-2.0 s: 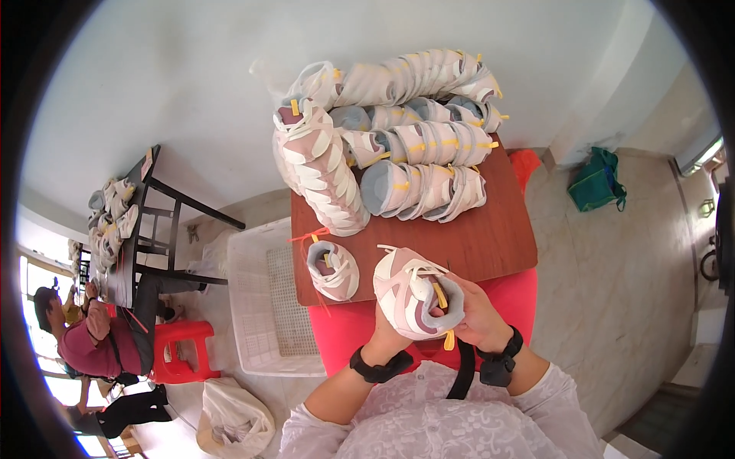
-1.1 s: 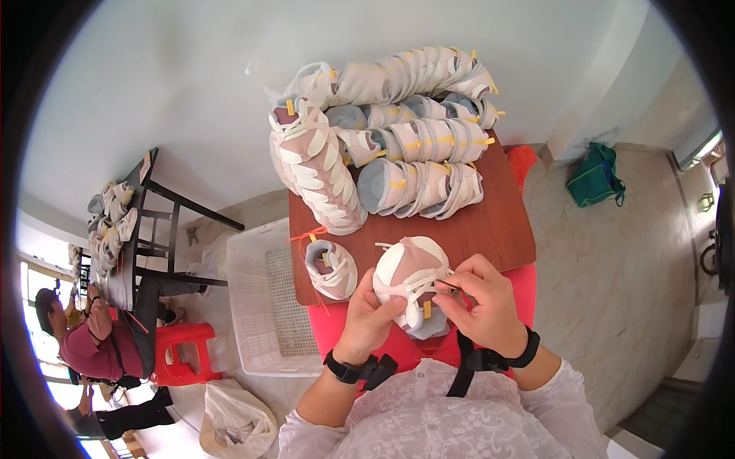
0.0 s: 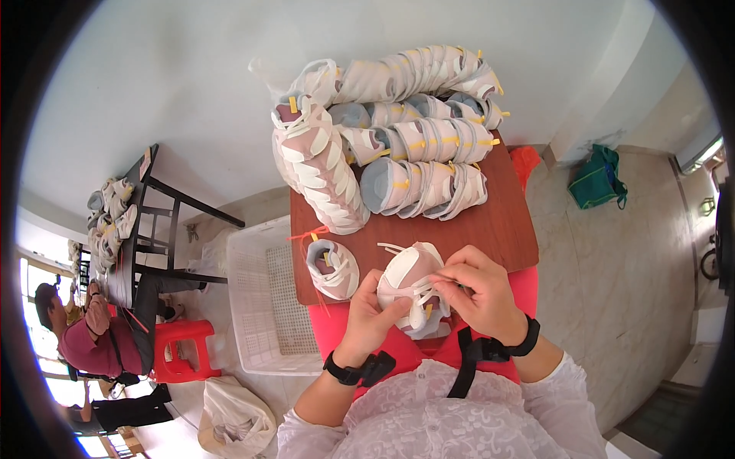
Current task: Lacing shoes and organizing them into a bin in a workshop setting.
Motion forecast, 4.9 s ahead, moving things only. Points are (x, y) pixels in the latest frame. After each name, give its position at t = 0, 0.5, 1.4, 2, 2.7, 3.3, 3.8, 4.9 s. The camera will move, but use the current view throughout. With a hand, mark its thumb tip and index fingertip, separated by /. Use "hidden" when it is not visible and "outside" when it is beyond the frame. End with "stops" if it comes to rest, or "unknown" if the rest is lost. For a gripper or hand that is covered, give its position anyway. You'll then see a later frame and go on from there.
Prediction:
white and pink laced shoe upper: (413, 287) (413, 293) (420, 304) (407, 285) (407, 276) (420, 292) (423, 300) (419, 288)
green-handled awl: (457, 285) (428, 293) (445, 291) (455, 279) (447, 304) (462, 291) (457, 287) (470, 283)
left hand: (408, 299)/(399, 279) (414, 300)/(407, 287) (423, 311)/(414, 297) (399, 297)/(388, 262) (402, 295)/(396, 260) (406, 302)/(415, 274) (411, 297)/(419, 281) (422, 316)/(419, 282)
right hand: (441, 285)/(444, 276) (432, 297)/(437, 288) (442, 313)/(447, 303) (439, 293)/(444, 282) (428, 311)/(440, 296) (456, 302)/(458, 288) (449, 300)/(457, 281) (448, 285)/(456, 274)

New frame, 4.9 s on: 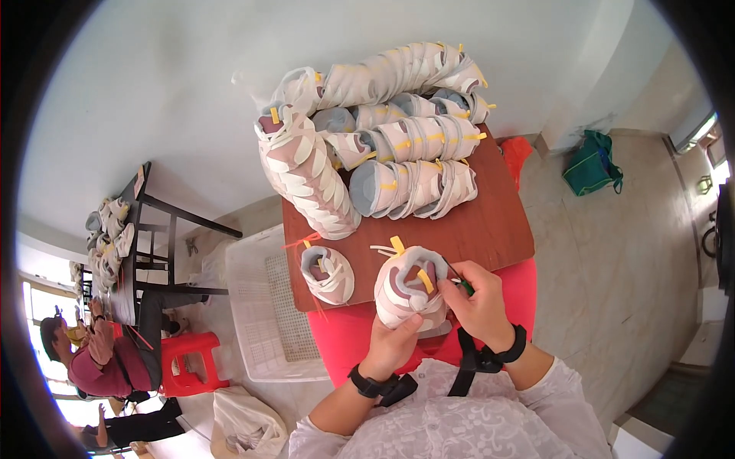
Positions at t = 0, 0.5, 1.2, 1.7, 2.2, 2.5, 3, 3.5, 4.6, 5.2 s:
white and pink laced shoe upper: (411, 289) (414, 291) (408, 289) (405, 288) (408, 288) (407, 288) (417, 281) (399, 286) (287, 125) (298, 125)
green-handled awl: (463, 281) (464, 285) (443, 301) (417, 311) (434, 313) (466, 291) (468, 286) (439, 266) (318, 114) hidden
left hand: (416, 317)/(412, 283) (413, 315)/(412, 284) (407, 308)/(407, 280) (416, 311)/(410, 284) (416, 312)/(414, 288) (397, 308)/(399, 276) (397, 308)/(407, 276) (377, 304)/(396, 267) (268, 131)/(265, 127) (264, 122)/(273, 114)
right hand: (440, 285)/(448, 273) (448, 283)/(447, 272) (437, 302)/(436, 293) (435, 310)/(433, 307) (431, 318)/(435, 312) (443, 285)/(460, 263) (443, 291)/(436, 274) (424, 268)/(418, 259) (308, 121)/(312, 108) (313, 120)/(318, 110)

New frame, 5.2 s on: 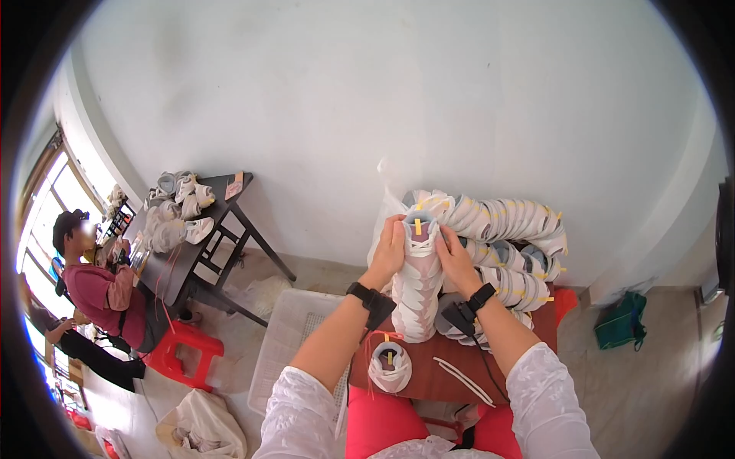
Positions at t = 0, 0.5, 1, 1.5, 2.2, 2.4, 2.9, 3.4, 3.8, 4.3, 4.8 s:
white and pink laced shoe upper: (420, 236) (413, 242) (421, 235) (417, 234) (416, 228) (419, 228) (428, 233) (439, 232) (454, 234) (469, 216) (533, 235)
stack of nested laced shoe uppers: (418, 287) (414, 292) (415, 289) (415, 288) (415, 281) (417, 282) (423, 280) (428, 283) (436, 285) (441, 271) (469, 299)
left hand: (396, 221)/(402, 215) (399, 228)/(403, 219) (412, 236)/(409, 218) (407, 239)/(398, 219) (404, 241)/(402, 225) (409, 246)/(409, 230) (401, 263)/(392, 247) (407, 295)/(415, 308) (413, 294)/(424, 304) (407, 278)/(415, 279) (399, 310)/(408, 292)
right hand: (436, 240)/(438, 229) (430, 247)/(432, 235) (422, 241)/(436, 213) (422, 240)/(436, 212) (442, 236)/(451, 223) (434, 249)/(443, 232) (422, 244)/(447, 211) (432, 249)/(453, 216) (450, 252)/(468, 223) (458, 244)/(484, 202) (531, 271)/(554, 235)

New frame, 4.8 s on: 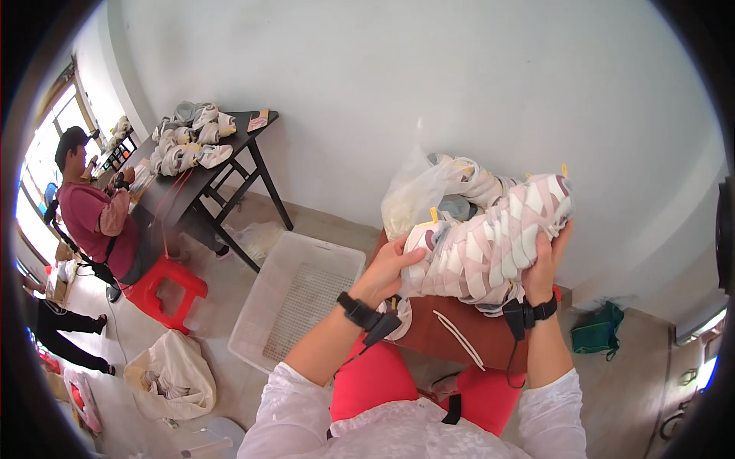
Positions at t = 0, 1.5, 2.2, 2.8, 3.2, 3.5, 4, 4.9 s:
white and pink laced shoe upper: (549, 201) (537, 340) (539, 340) (538, 340) (537, 339) (538, 339) (539, 340) (533, 350)
stack of nested laced shoe uppers: (488, 246) (498, 339) (498, 339) (495, 339) (490, 338) (490, 338) (494, 337) (493, 350)
left hand: (423, 246)/(428, 235) (446, 330)/(443, 311) (449, 319)/(448, 295) (443, 329)/(447, 303) (424, 331)/(430, 315) (427, 322)/(426, 313) (455, 332)/(449, 313) (459, 358)/(457, 332)
right hand: (543, 232)/(564, 209) (523, 355)/(545, 345) (496, 352)/(528, 333) (495, 351)/(525, 333) (497, 352)/(526, 333) (498, 352)/(526, 333) (496, 351)/(525, 332) (528, 353)/(538, 339)

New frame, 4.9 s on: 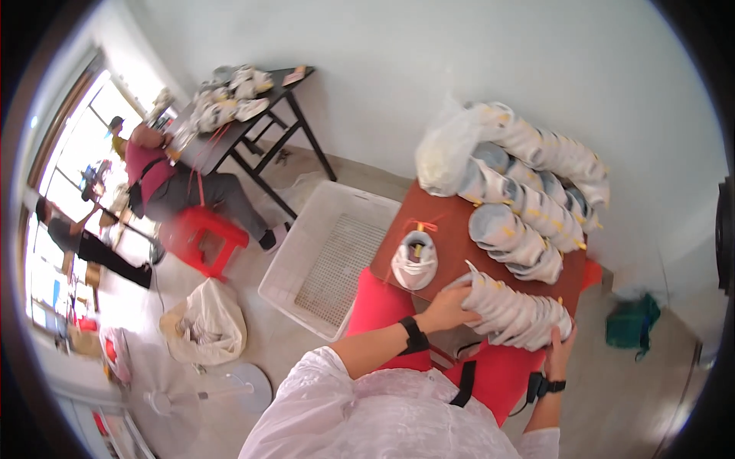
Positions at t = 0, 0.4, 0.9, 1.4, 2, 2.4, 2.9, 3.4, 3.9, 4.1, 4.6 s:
white and pink laced shoe upper: (560, 324) (550, 305) (395, 248) (354, 222) (377, 239) hidden hidden hidden hidden hidden hidden
stack of nested laced shoe uppers: (514, 314) (472, 309) (337, 278) (308, 230) (340, 222) (353, 227) (360, 233) (360, 231) (354, 228) stops
left hand: (479, 319)/(481, 290) (428, 327)/(426, 296) (310, 308)/(301, 287) (286, 253)/(284, 244) (323, 231)/(325, 223) (341, 233)/(342, 225) (351, 238)/(350, 227) (351, 227)/(346, 218) (353, 294)/(353, 296) (372, 309)/(369, 304) (388, 312)/(382, 293)
right hand: (556, 327)/(569, 314) (543, 314)/(565, 288) (383, 260)/(407, 223) (338, 226)/(358, 215) (368, 247)/(388, 246) (378, 254)/(397, 256) (386, 258)/(403, 254) (385, 255)/(403, 253) (352, 225)/(359, 230) (336, 161)/(331, 168) (605, 218)/(584, 228)

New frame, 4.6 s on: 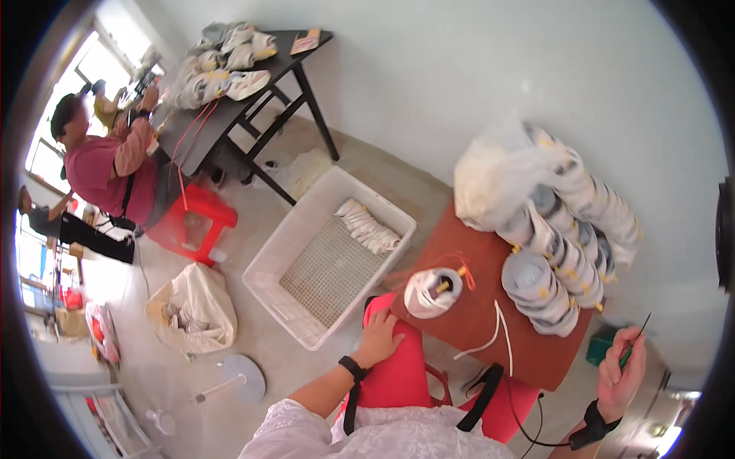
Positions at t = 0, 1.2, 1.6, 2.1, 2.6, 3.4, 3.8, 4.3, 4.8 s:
shoe upper with red tie: (433, 293) (433, 293) (433, 293) (433, 293) (441, 290) (600, 228) (601, 231) (594, 226) (591, 231)
white shoelace: (490, 341) (483, 308) (509, 297) (495, 310) (481, 323) stops
white shoelace: (508, 339) (507, 328) (517, 337) (514, 340) (526, 338) (523, 339) stops
left hand: (402, 337)/(399, 316) (464, 322)/(462, 316) (500, 299)/(505, 285) (530, 286)/(525, 275) (457, 269)/(460, 242) (579, 231)/(590, 179) (590, 236)/(599, 198) (582, 197)/(577, 190) (589, 202)/(584, 194)
right hand: (640, 335)/(621, 340) (503, 347)/(509, 348) (512, 355)/(517, 356) (508, 355)/(514, 354) (514, 356)/(518, 355) (505, 359)/(511, 359) (498, 362)/(506, 362) stops

